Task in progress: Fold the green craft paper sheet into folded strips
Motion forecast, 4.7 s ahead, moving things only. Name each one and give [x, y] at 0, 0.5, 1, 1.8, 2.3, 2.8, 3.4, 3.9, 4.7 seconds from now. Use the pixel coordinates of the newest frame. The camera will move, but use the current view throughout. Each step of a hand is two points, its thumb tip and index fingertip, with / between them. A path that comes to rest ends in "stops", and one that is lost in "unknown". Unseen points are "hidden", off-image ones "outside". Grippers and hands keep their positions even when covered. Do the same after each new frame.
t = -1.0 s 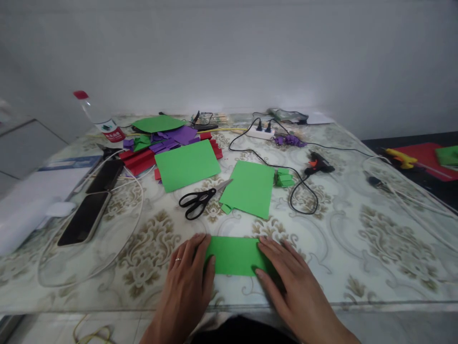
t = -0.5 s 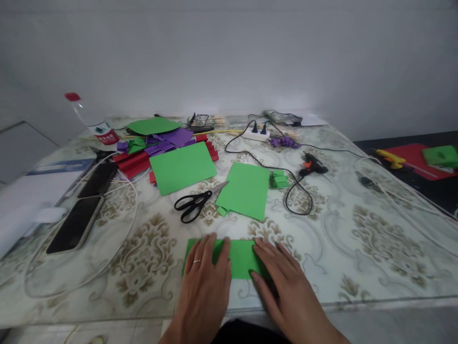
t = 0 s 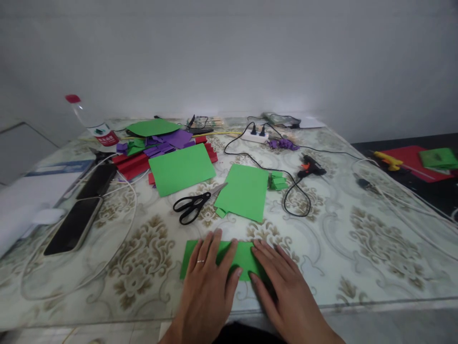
green paper sheet with lengthwise crease: [236, 260] [225, 260] [228, 259] [227, 261] [220, 263] [229, 261] [231, 261] [236, 262] [222, 261]
left hand: [233, 265]/[238, 241] [193, 262]/[201, 242] [191, 260]/[196, 242] [190, 259]/[195, 241] [190, 259]/[195, 241] [190, 258]/[195, 240] [215, 256]/[216, 263] [229, 240]/[227, 251] [183, 239]/[177, 253]
right hand: [257, 277]/[249, 250] [258, 275]/[250, 249] [211, 281]/[202, 256] [263, 249]/[256, 246] [220, 239]/[229, 250] [257, 239]/[266, 252] [253, 250]/[255, 258] stops

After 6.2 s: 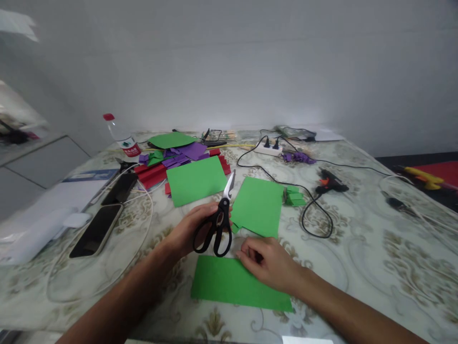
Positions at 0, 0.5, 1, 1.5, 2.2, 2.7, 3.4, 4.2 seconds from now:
green paper sheet with lengthwise crease: [238, 284] [240, 284] [237, 284] [237, 281] [237, 279] [235, 277] [234, 261] [231, 259]
black-handled scissors: [222, 212] [222, 213] [207, 201] [209, 207] [209, 208] [209, 208] [205, 207] [205, 207]
left hand: [218, 206]/[229, 212] [221, 208]/[229, 210] [205, 204]/[211, 196] [207, 211]/[211, 204] [208, 211]/[213, 204] [208, 210]/[213, 207] [227, 226]/[228, 229] [228, 240]/[229, 238]
right hand: [239, 252]/[245, 262] [240, 251]/[239, 255] [233, 276]/[231, 253] [233, 298]/[228, 260] [231, 296]/[227, 261] [231, 295]/[226, 259] [236, 271]/[235, 245] [240, 269]/[238, 248]

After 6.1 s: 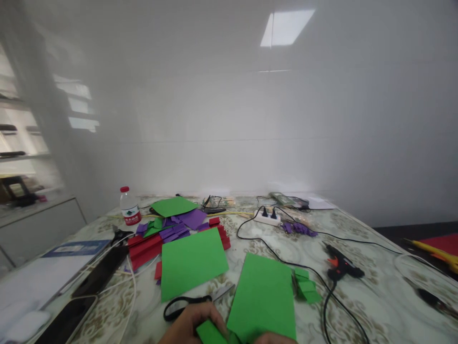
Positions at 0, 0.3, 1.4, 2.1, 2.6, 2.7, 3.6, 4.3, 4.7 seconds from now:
green paper sheet with lengthwise crease: hidden outside [247, 311] [249, 308] outside outside outside outside outside

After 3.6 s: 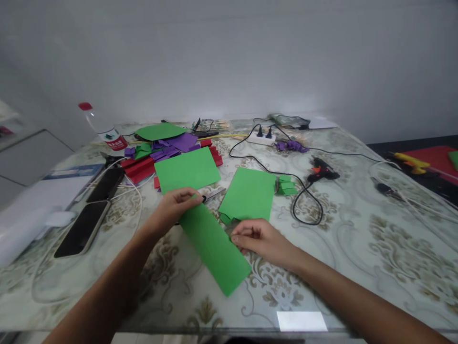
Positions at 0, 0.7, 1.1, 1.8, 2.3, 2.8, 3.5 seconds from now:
green paper sheet with lengthwise crease: [214, 246] [215, 236] [207, 227] [223, 244] [243, 270] [220, 234] [232, 261]
left hand: [205, 199]/[201, 203] [201, 192]/[197, 199] [192, 186]/[188, 194] [208, 199]/[204, 206] [228, 217]/[225, 222] [204, 196]/[200, 201] [209, 197]/[211, 207]
right hand: [228, 239]/[232, 242] [229, 237]/[236, 246] [236, 238]/[243, 245] [237, 228]/[242, 226] [230, 232]/[236, 224] [235, 232]/[239, 222] [236, 230]/[226, 239]

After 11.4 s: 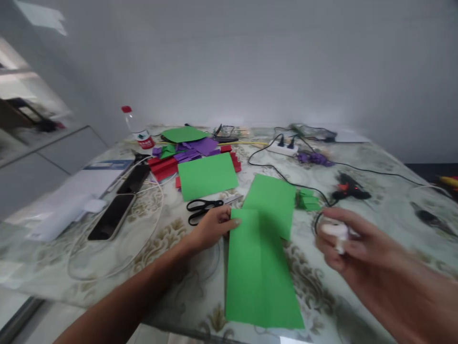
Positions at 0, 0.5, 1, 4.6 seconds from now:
green paper sheet with lengthwise crease: [260, 268] [260, 265] [260, 277] [257, 270]
white wireless earbud: [337, 234] [306, 237] [253, 240] hidden
left hand: [245, 221]/[235, 224] [239, 217]/[231, 210] [248, 237]/[243, 250] [245, 219]/[233, 247]
right hand: [343, 243]/[330, 218] [308, 241]/[298, 221] [253, 245]/[259, 231] unknown

